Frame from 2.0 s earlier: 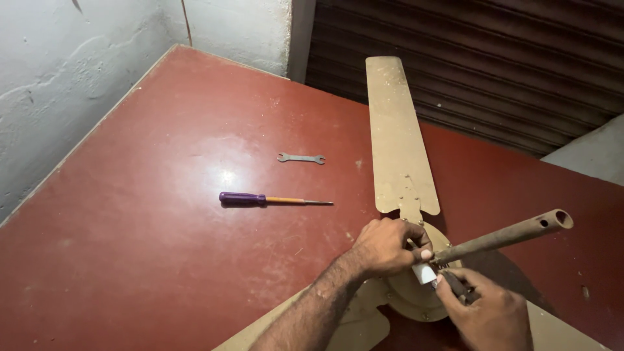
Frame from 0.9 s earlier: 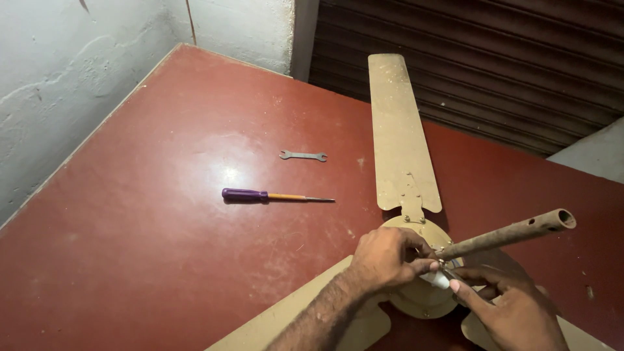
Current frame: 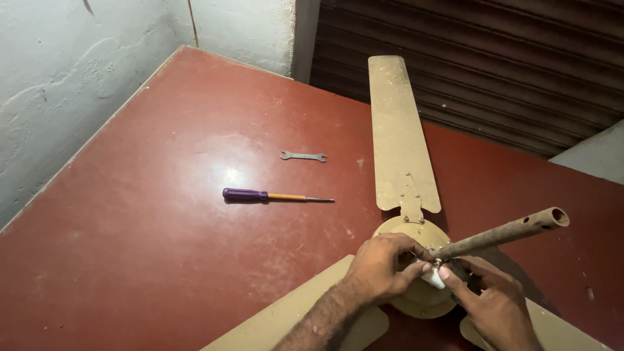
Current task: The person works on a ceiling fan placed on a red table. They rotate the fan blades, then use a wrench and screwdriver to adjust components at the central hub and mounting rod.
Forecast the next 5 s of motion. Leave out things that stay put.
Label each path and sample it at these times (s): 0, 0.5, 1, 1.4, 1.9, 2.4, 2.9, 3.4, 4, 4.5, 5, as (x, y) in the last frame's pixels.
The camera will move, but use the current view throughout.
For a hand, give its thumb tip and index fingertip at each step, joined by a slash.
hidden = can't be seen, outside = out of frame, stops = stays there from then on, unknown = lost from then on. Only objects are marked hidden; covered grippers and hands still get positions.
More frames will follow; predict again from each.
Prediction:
dark steel wrench: (462, 275) (463, 273) (462, 276) (464, 278) (465, 289) (447, 281) (444, 277) (443, 275) (444, 275) (452, 284) (450, 280)
right hand: (439, 271)/(452, 262) (440, 271)/(445, 262) (441, 277)/(446, 281) (443, 280)/(450, 274) (454, 295)/(459, 285) (447, 284)/(458, 281) (445, 281)/(456, 279) (443, 278)/(456, 276) (442, 284)/(451, 276) (443, 287)/(445, 272) (438, 283)/(449, 280)

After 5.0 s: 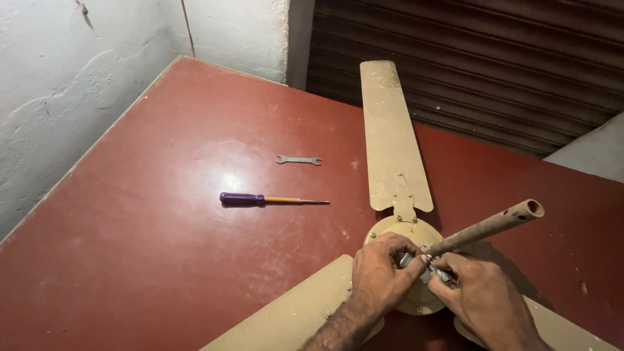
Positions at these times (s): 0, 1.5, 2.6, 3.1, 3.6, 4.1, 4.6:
right hand: (431, 279)/(442, 276) (430, 281)/(436, 265) (447, 285)/(452, 269) (438, 281)/(446, 277) (439, 275)/(447, 275) (429, 278)/(435, 268) (428, 276)/(436, 274)

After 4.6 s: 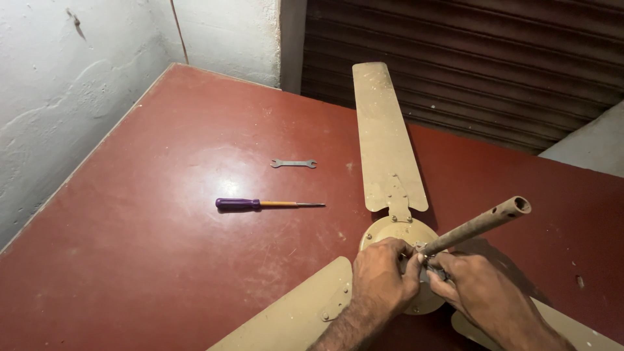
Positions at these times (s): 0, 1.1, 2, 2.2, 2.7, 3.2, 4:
right hand: (425, 278)/(434, 275) (428, 283)/(434, 273) (434, 284)/(442, 280) (431, 281)/(439, 269) (438, 276)/(447, 277) (434, 273)/(442, 271) (430, 271)/(441, 274)

